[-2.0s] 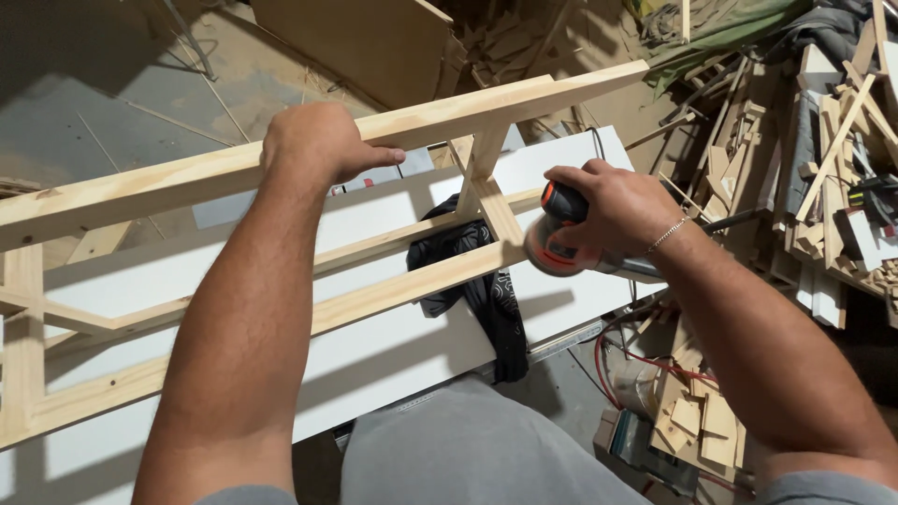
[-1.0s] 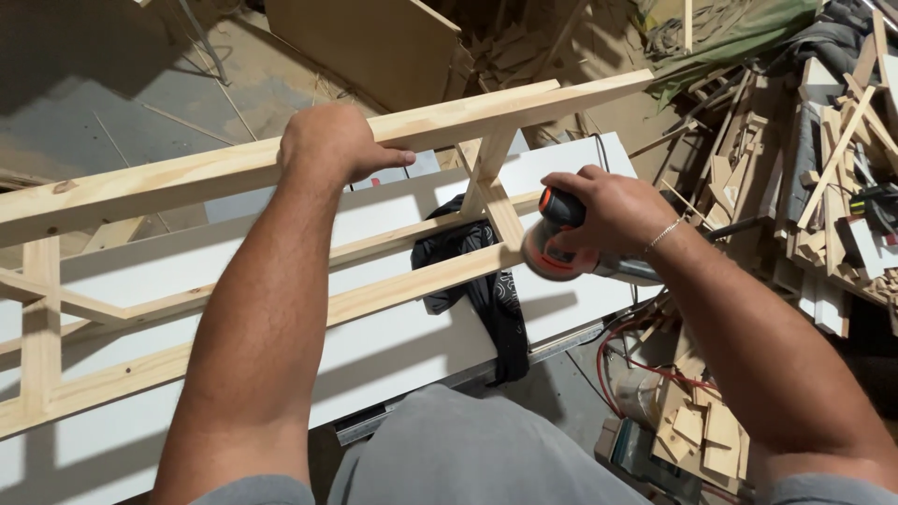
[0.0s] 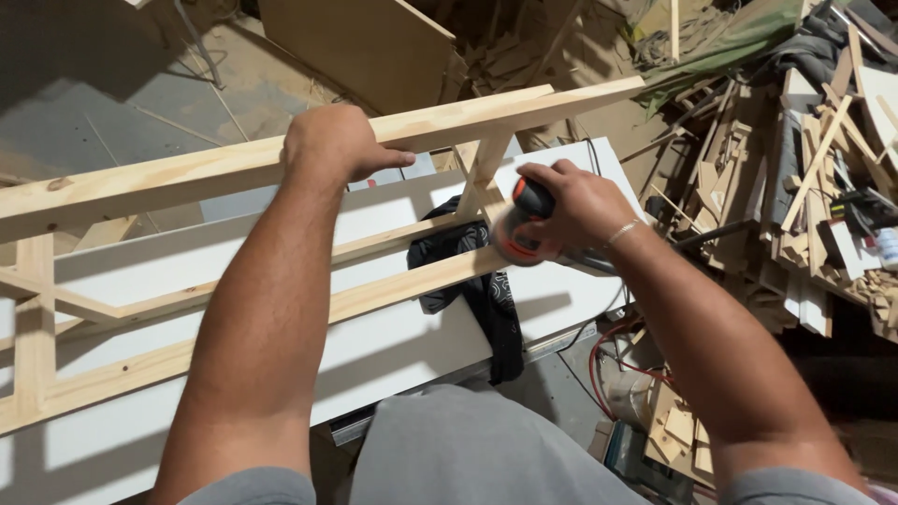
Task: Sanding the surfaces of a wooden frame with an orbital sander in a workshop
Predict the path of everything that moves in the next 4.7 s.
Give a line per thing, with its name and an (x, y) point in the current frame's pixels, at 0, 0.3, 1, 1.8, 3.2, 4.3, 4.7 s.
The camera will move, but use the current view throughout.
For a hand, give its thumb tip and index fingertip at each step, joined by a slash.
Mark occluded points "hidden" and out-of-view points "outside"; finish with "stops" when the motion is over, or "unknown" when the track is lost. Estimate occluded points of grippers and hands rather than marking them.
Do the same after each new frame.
wooden frame: (341, 252) (340, 253) (337, 254) (339, 248) (347, 245) (346, 232) (348, 244)
orange and black orbital sander: (530, 224) (515, 220) (420, 266) (572, 228) (511, 225) (565, 242) (500, 262)
right hand: (523, 235)/(521, 172) (507, 233)/(503, 168) (412, 281)/(398, 219) (565, 238)/(570, 181) (512, 242)/(494, 182) (560, 259)/(553, 200) (489, 285)/(477, 221)

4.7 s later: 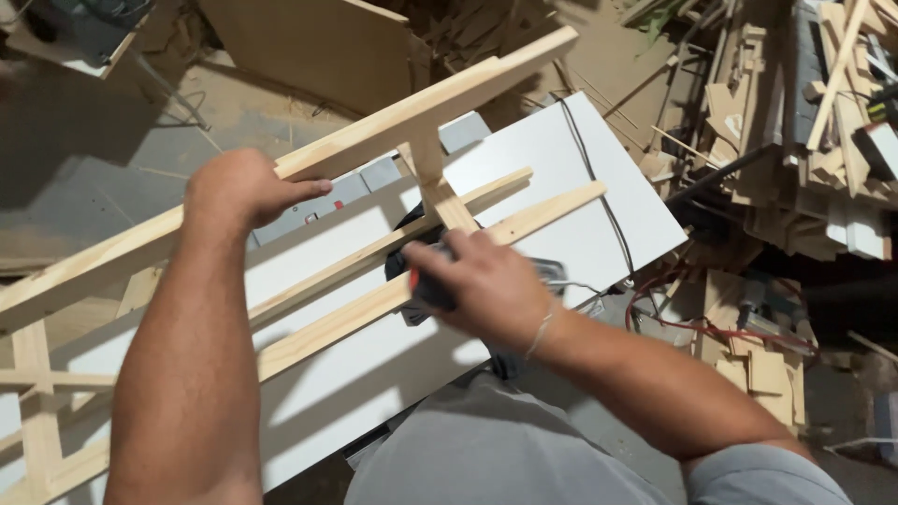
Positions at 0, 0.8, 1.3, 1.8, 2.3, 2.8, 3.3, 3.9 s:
wooden frame: (288, 297) (285, 308) (296, 300) (263, 283) (210, 237) (214, 301) (239, 346) (271, 332)
orange and black orbital sander: (443, 285) (577, 206) (584, 231) (586, 262) (589, 275) (589, 294) (606, 353) (610, 362)
left hand: (328, 194)/(272, 203) (324, 191)/(272, 201) (306, 196)/(266, 163) (330, 333)/(302, 321) (279, 305)/(252, 293) (241, 329)/(208, 350) (258, 295)/(214, 311) (249, 253)/(247, 275)
right hand: (439, 310)/(407, 249) (571, 223)/(609, 161) (577, 251)/(620, 182) (582, 284)/(621, 214) (583, 297)/(622, 228) (582, 318)/(616, 256) (599, 375)/(621, 314) (604, 384)/(629, 315)

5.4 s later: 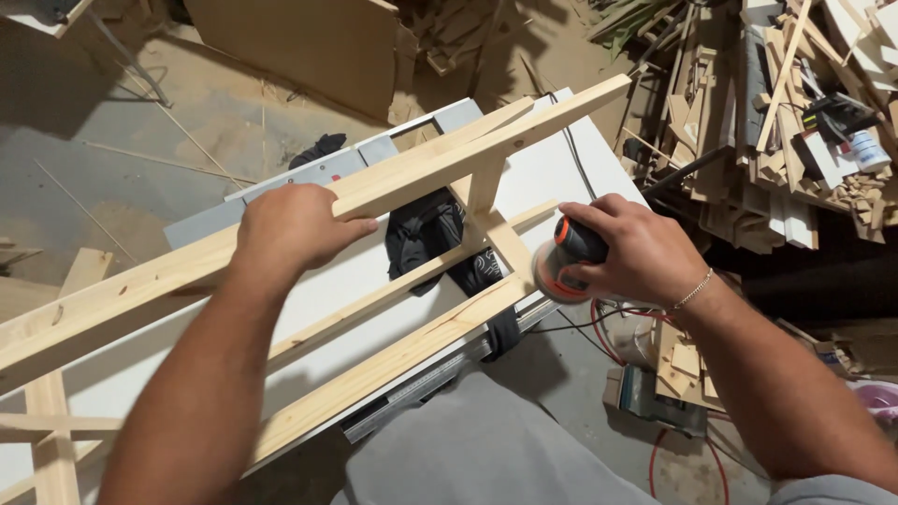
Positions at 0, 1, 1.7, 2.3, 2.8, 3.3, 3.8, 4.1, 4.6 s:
wooden frame: (309, 330) (321, 337) (327, 337) (328, 337) (327, 338) (327, 338) (326, 344) (337, 345) (351, 348)
orange and black orbital sander: (570, 261) (580, 279) (565, 296) (563, 296) (549, 284) (543, 262) (536, 257) stops
left hand: (367, 227)/(328, 227) (387, 238)/(339, 232) (386, 242)/(346, 235) (389, 246)/(347, 237) (389, 247)/(348, 239) (390, 247)/(346, 241) (394, 230)/(341, 234) (395, 232)/(341, 237) (403, 235)/(333, 243)
right hand: (572, 276)/(564, 210) (577, 291)/(578, 212) (562, 309)/(556, 232) (559, 310)/(553, 233) (549, 294)/(547, 220) (547, 279)/(539, 208) (539, 268)/(531, 204) (532, 265)/(525, 207) (531, 263)/(514, 209)

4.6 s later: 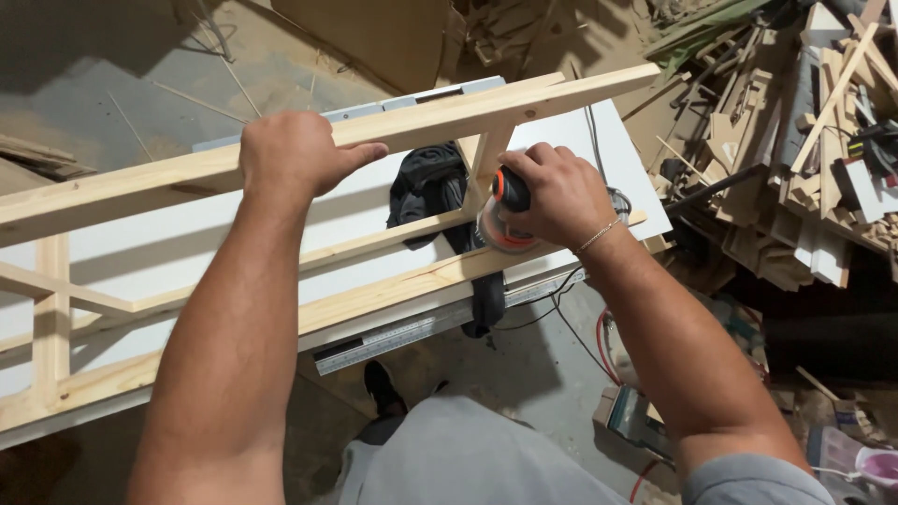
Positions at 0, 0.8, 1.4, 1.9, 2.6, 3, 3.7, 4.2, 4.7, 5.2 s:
orange and black orbital sander: (511, 213) (513, 206) (504, 218) (521, 227) (538, 248) (535, 249) (538, 246) (529, 239) (532, 231) (543, 232)
right hand: (512, 218)/(502, 160) (514, 218)/(512, 154) (509, 227)/(503, 167) (519, 236)/(516, 177) (541, 260)/(526, 202) (537, 261)/(521, 203) (541, 258)/(524, 200) (530, 258)/(521, 193) (530, 245)/(529, 182) (541, 247)/(542, 184)

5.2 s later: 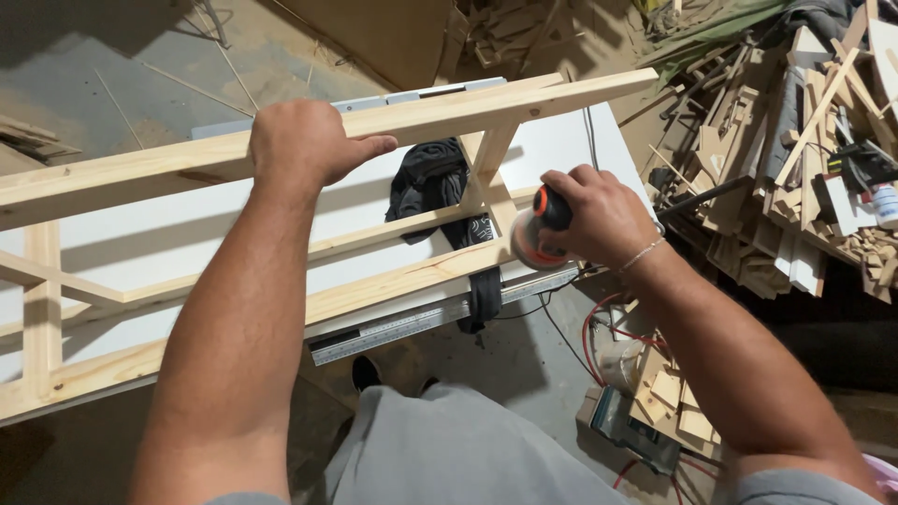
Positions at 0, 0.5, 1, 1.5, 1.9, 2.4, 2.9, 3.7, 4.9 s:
wooden frame: (323, 248) (320, 247) (319, 248) (320, 245) (320, 245) (317, 249) (288, 255) (317, 252) (318, 250)
orange and black orbital sander: (544, 229) (568, 237) (563, 231) (551, 224) (538, 218) (511, 192) (525, 203) (506, 214) (495, 210)
right hand: (542, 243)/(546, 182) (564, 251)/(569, 192) (564, 245)/(563, 183) (545, 237)/(551, 174) (534, 218)/(538, 167) (505, 195)/(511, 141) (527, 213)/(522, 152) (506, 226)/(495, 165) (494, 222)/(488, 161)

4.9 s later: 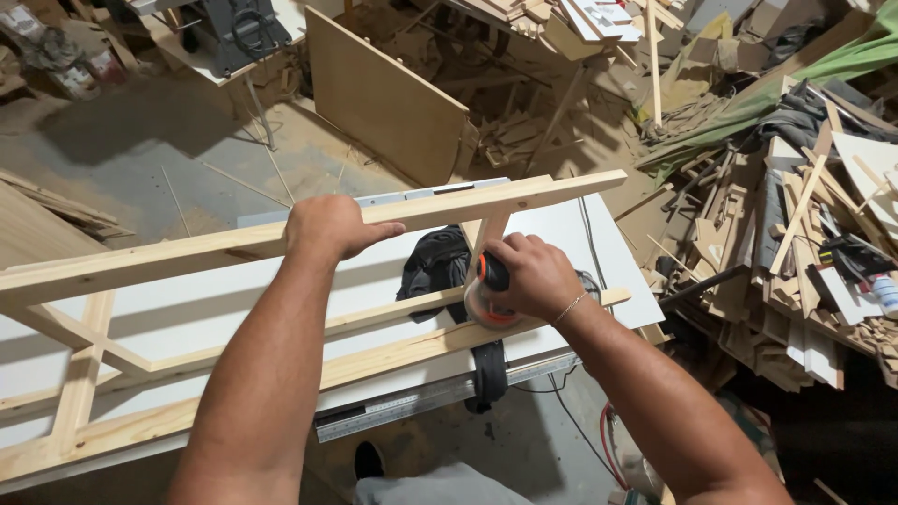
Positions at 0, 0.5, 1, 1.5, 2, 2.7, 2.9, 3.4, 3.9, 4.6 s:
orange and black orbital sander: (494, 292) (501, 286) (511, 283) (506, 290) (514, 280) (564, 305) (558, 309) (535, 312) (512, 282) (497, 277)
right hand: (493, 302)/(487, 249) (498, 296)/(498, 245) (513, 296)/(512, 242) (507, 298)/(505, 249) (513, 292)/(514, 238) (566, 319)/(560, 262) (558, 322)/(553, 265) (536, 322)/(525, 268) (508, 291)/(507, 240) (497, 281)/(496, 235)

